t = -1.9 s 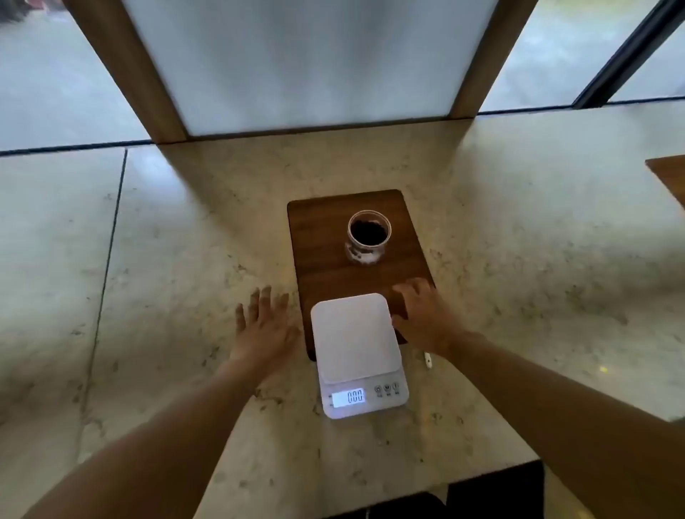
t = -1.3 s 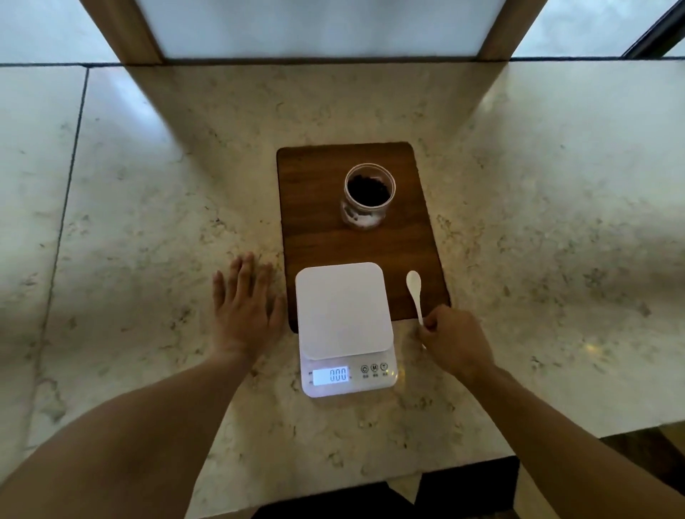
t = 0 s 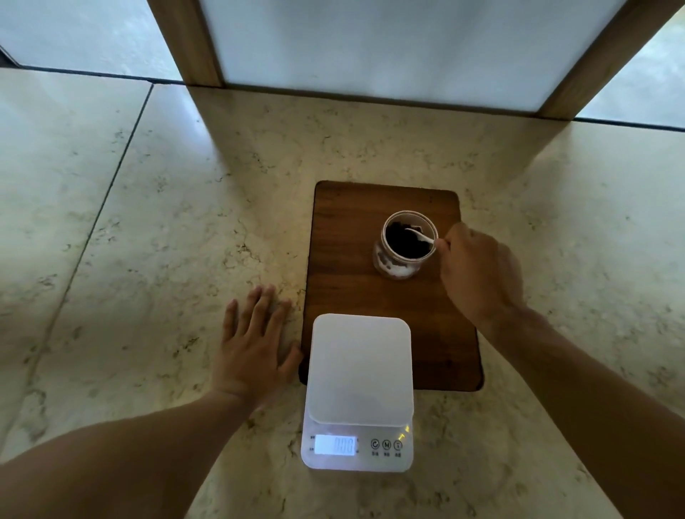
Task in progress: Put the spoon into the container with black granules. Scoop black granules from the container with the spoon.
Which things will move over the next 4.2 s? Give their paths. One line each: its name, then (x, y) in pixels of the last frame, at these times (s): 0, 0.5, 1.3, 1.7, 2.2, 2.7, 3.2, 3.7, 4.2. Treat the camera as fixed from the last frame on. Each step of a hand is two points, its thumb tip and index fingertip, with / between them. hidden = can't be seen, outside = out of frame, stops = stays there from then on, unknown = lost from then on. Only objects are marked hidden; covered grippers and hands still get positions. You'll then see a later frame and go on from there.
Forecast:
small white plastic spoon: (424, 238) (427, 250) (430, 248) (431, 249) (430, 248) (433, 248) (439, 243) (443, 234) (449, 235)
right hand: (439, 237)/(453, 246) (446, 234)/(451, 252) (447, 234)/(446, 258) (450, 239)/(442, 260) (453, 239)/(442, 257) (457, 242)/(444, 261) (466, 237)/(453, 257) (471, 230)/(458, 251) (482, 227)/(467, 249)

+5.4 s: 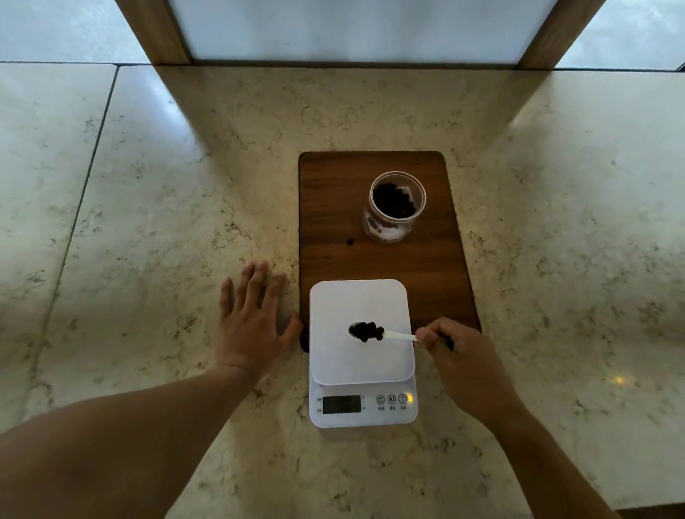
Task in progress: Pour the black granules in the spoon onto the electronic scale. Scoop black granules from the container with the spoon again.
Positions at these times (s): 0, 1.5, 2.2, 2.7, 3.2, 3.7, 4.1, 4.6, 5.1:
small white plastic spoon: (392, 335) (417, 185) (413, 209) (411, 208) (413, 205) (414, 203) (415, 202) (424, 201) (417, 238)
right hand: (420, 329)/(422, 349) (432, 183)/(442, 195) (430, 191)/(433, 210) (431, 191)/(425, 209) (435, 191)/(427, 210) (437, 191)/(428, 210) (442, 193)/(432, 213) (452, 193)/(443, 210) (449, 228)/(440, 246)

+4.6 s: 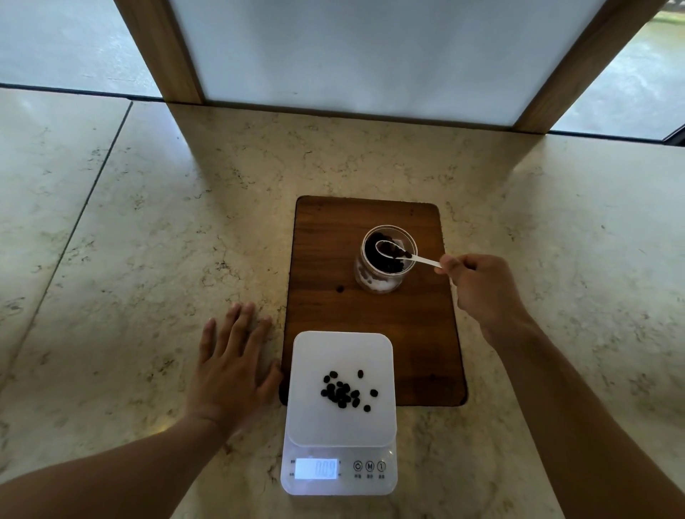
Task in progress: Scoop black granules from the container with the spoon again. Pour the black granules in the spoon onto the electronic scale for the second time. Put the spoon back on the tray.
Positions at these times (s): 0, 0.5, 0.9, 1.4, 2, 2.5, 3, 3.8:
small white plastic spoon: (415, 258) (406, 297) (393, 363) (376, 387) (371, 367) (371, 373) (415, 377) (434, 404)
right hand: (443, 253)/(433, 269) (438, 289)/(429, 307) (423, 352)/(419, 373) (407, 379)/(405, 399) (409, 373)/(404, 386) (412, 384)/(406, 394) (448, 403)/(431, 414) (458, 437)/(451, 449)

